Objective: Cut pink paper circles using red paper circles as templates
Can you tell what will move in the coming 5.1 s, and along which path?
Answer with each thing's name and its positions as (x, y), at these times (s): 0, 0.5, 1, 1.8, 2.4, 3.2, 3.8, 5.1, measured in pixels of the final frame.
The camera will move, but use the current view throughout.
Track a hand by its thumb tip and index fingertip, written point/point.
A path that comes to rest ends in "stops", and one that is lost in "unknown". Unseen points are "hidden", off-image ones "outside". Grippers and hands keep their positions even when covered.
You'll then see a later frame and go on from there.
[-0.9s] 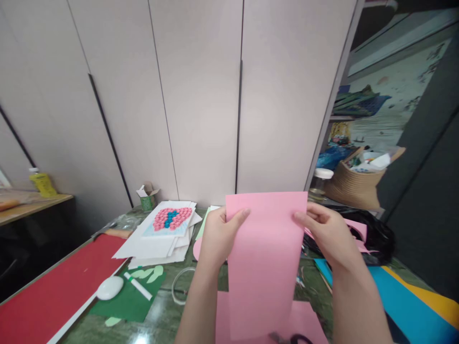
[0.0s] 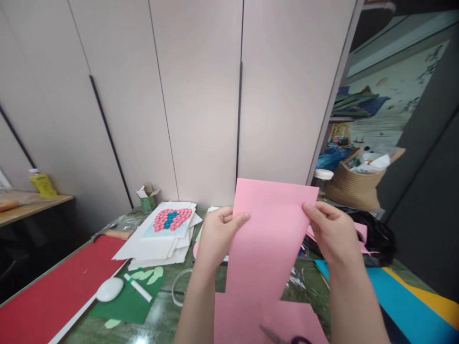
left hand: (250, 215)/(248, 224) (247, 213)/(247, 218) (247, 212)/(247, 217) (246, 211)/(246, 217) (246, 211)/(246, 219) (244, 211)/(244, 218) (245, 211)/(244, 218) (242, 209)/(241, 217)
right hand: (302, 206)/(302, 207) (305, 205)/(307, 208) (296, 210)/(299, 217) (299, 207)/(299, 211) (299, 206)/(298, 211) (296, 211)/(296, 213) (293, 213)/(294, 215) (291, 217)/(288, 219)

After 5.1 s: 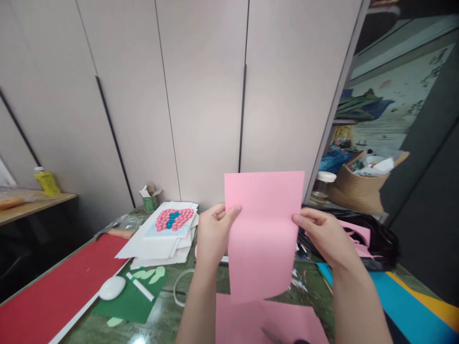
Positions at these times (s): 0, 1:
left hand: (241, 207)/(240, 216) (248, 214)/(243, 224)
right hand: (292, 217)/(289, 220) (302, 209)/(301, 214)

